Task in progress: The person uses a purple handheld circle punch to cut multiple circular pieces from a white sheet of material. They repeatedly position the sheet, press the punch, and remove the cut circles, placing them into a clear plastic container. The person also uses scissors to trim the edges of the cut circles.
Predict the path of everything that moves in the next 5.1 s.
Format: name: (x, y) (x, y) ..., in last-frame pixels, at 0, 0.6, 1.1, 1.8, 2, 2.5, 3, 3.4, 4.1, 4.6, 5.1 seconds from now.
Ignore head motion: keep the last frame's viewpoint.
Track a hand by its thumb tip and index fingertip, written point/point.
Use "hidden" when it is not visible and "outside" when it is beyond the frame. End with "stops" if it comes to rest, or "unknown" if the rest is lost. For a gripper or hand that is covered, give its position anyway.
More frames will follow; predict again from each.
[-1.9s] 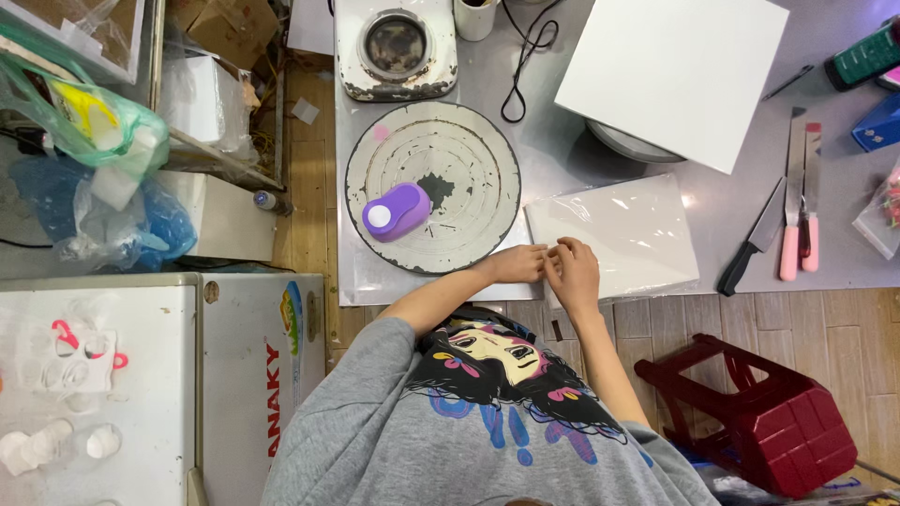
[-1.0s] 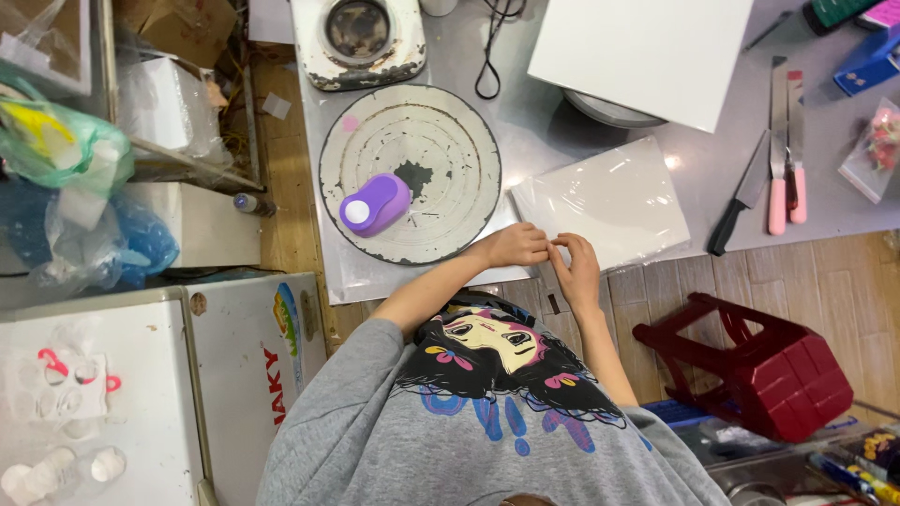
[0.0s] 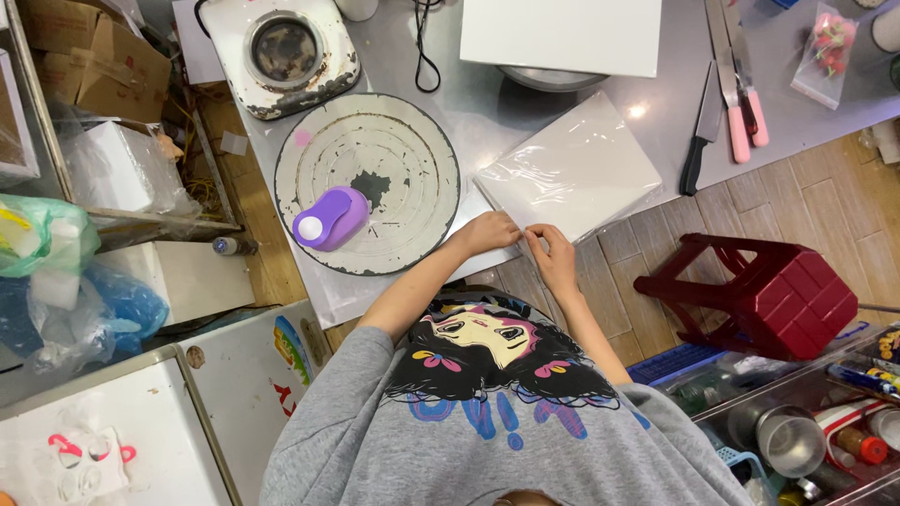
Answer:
clear plastic pack of white sheets: (568, 174) (568, 175) (569, 175) (569, 176) (568, 173) (569, 175) (568, 173) (567, 171) (568, 169) (572, 173) (584, 166)
left hand: (511, 236)/(512, 233) (512, 242)/(519, 237) (518, 236)/(516, 234) (523, 238)/(513, 233) (516, 240)/(527, 235) (525, 235)/(533, 229) (520, 233)/(520, 234) (525, 228)/(522, 230) (522, 224)/(519, 226) (488, 256)/(488, 253) (523, 246)/(532, 236)
right hand: (529, 233)/(530, 230) (529, 231)/(531, 229) (530, 228)/(530, 226) (529, 233)/(529, 231) (530, 230)/(531, 229) (558, 225)/(557, 225) (567, 223)/(563, 224) (540, 236)/(543, 230) (532, 232)/(538, 217) (554, 223)/(566, 196) (573, 201)/(578, 184)

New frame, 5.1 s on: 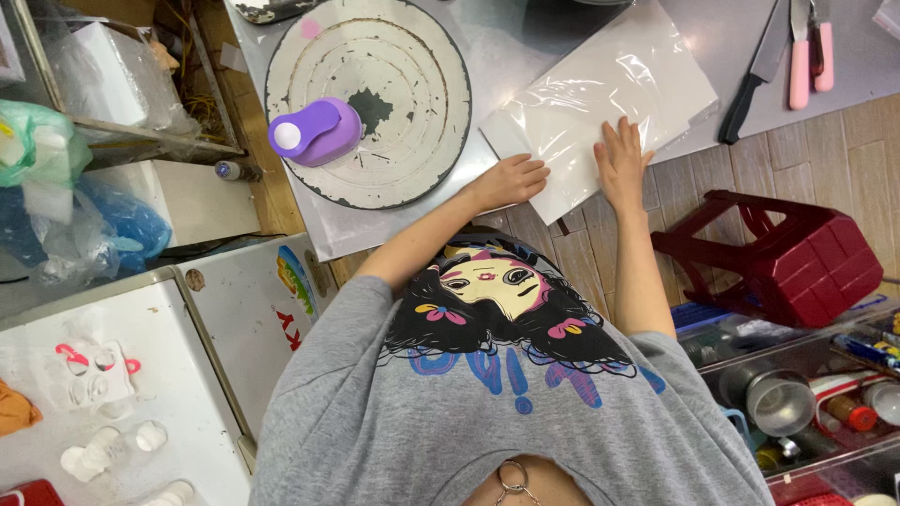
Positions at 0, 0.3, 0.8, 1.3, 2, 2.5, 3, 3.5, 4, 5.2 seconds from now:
white sheet: (581, 129) (582, 128) (543, 260) (439, 108) (364, 87) (410, 67) (333, 29) (342, 36) (342, 32) (311, 52)
left hand: (534, 188)/(546, 177) (523, 184)/(535, 177) (531, 251)/(544, 245) (334, 76)/(260, 32) (274, 143)/(265, 134) (330, 121)/(300, 58) (361, 100)/(283, 22) (364, 122)/(290, 39) (343, 127)/(302, 45) (271, 103)/(256, 88)
right hand: (595, 141)/(604, 120) (592, 144)/(604, 121) (637, 119)/(635, 106) (501, 106)/(495, 102) (446, 63)/(460, 48) (449, 37)/(461, 12) (349, 82)/(352, 41) (346, 94)/(367, 48) (343, 104)/(368, 38) (364, 50)/(368, 39)

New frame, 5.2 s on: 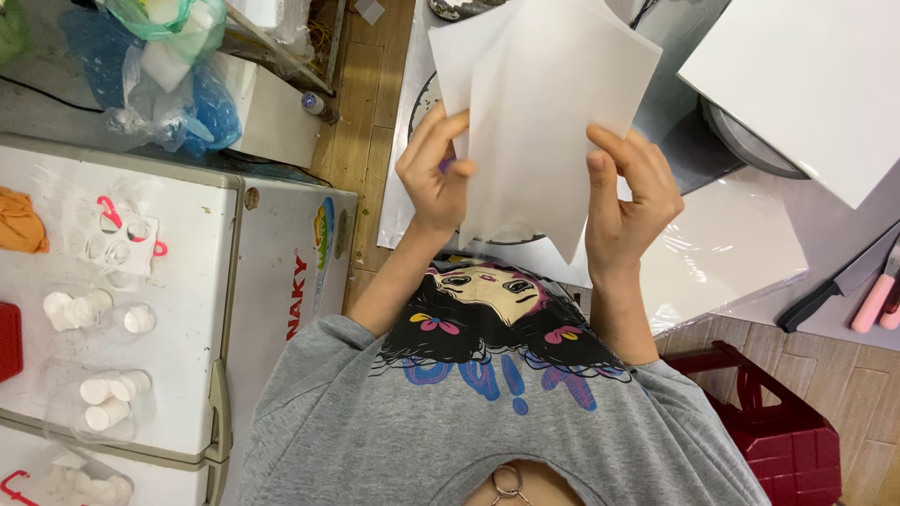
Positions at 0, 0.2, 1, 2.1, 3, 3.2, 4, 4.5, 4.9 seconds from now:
purple circle punch: (446, 163) (446, 163) (446, 163) (446, 163) (467, 142) stops
white sheet: (541, 119) (532, 120) (537, 140) (562, 200) (567, 199) (538, 199) (523, 223) stops
left hand: (481, 141)/(470, 118) (470, 131)/(458, 136) (434, 149)/(422, 118) (444, 209)/(438, 196) unknown
right hand: (588, 142)/(596, 136) (594, 140)/(606, 129) (596, 147)/(612, 129) (578, 203)/(581, 194) (594, 216)/(593, 214) (564, 215)/(564, 218) (550, 233)/(550, 230) stops

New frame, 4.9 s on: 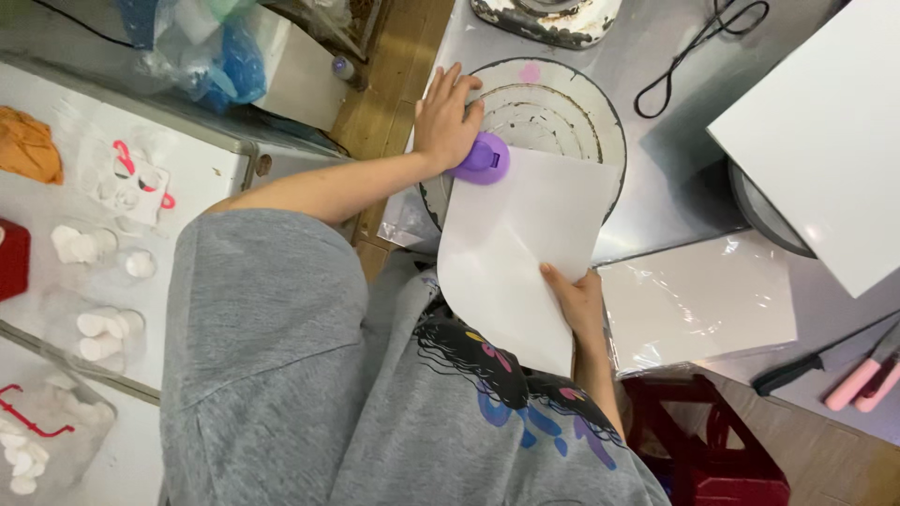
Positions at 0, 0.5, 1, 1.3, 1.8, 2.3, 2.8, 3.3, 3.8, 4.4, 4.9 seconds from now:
purple circle punch: (480, 157) (503, 127) (522, 106) (524, 107) (526, 105) (527, 106) (532, 104) (532, 106) (535, 108) stops
white sheet: (523, 253) (540, 224) (550, 191) (541, 182) (544, 179) (539, 179) (538, 183) (569, 160) (577, 153) stops
round chipped white turntable: (525, 145) (497, 145) (412, 106) (465, 87) stops
left hand: (479, 98)/(474, 76) (545, 71)/(527, 14) (568, 45)/outside (572, 50)/outside (573, 38)/(551, 1) (562, 37)/(550, 5) (553, 38)/(550, 45) (571, 50)/(555, 27) stops
right hand: (545, 266)/(544, 260) (554, 249)/(558, 245) (553, 222)/(563, 220) (546, 210)/(552, 209) (547, 212)/(556, 210) (545, 213)/(548, 214) (545, 214)/(548, 216) (572, 194)/(577, 194) (581, 190)/(585, 188) stops

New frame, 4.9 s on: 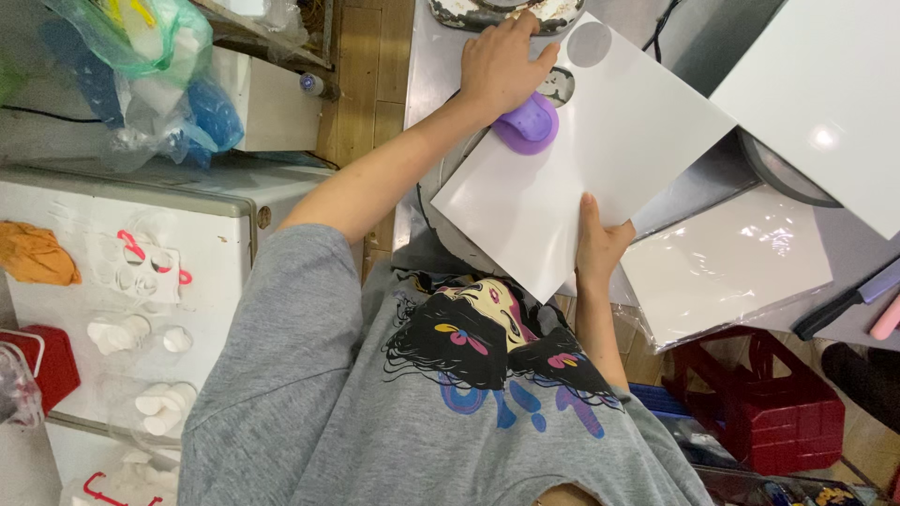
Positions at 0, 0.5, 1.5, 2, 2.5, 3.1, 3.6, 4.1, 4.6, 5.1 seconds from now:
purple circle punch: (526, 122) (538, 130) (508, 138) (510, 137) (511, 139) (511, 131) (518, 142) stops
white sheet: (579, 155) (587, 170) (598, 127) (601, 124) (602, 124) (601, 127) (621, 115) (638, 97) (640, 99) (653, 99)
left hand: (550, 49)/(529, 34) (567, 60)/(551, 59) (547, 59)/(516, 47) (545, 62)/(512, 47) (544, 60)/(511, 50) (525, 66)/(517, 68) (556, 69)/(529, 52) (552, 63)/(526, 52) (543, 65)/(525, 60) (551, 65)/(531, 52)
right hand: (589, 197)/(594, 189) (597, 209)/(604, 199) (608, 167)/(613, 159) (612, 163)/(613, 156) (611, 162)/(615, 156) (613, 166)/(615, 158) (632, 157)/(633, 151) (647, 138)/(647, 132) (648, 140)/(649, 135) (662, 140)/(663, 132)

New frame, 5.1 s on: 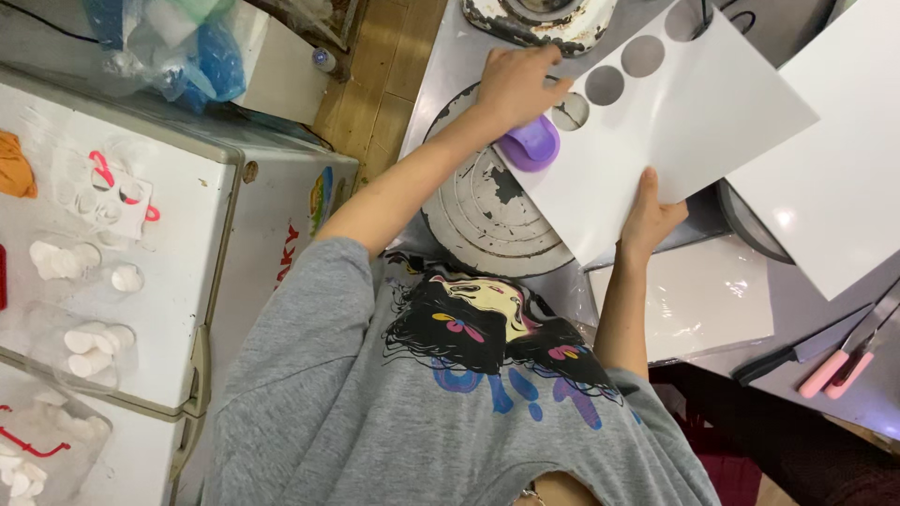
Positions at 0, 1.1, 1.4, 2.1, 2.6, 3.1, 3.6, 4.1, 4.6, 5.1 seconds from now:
purple circle punch: (527, 141) (498, 141) (501, 135) (500, 148) (453, 176) (453, 176) (494, 155) (529, 173) (533, 195) (529, 187)
white sheet: (650, 129) (612, 156) (611, 152) (613, 156) (738, 221) (658, 211) (647, 238) (620, 246) (606, 252) (617, 247)
left hand: (565, 78)/(549, 64) (502, 86)/(481, 96) (493, 85)/(476, 107) (497, 97)/(481, 101) (546, 207)/(540, 149) (514, 184)/(516, 170) (512, 141)/(508, 117) (535, 140)/(535, 135) (558, 137)/(559, 121) (558, 132)/(546, 112)
right hand: (651, 169)/(653, 162) (596, 202)/(589, 197) (595, 199)/(587, 194) (599, 204)/(602, 198) (705, 260)/(699, 242) (588, 266)/(614, 242) (563, 248)/(554, 246) (556, 261)/(545, 259) (541, 267)/(524, 266) (551, 271)/(532, 263)

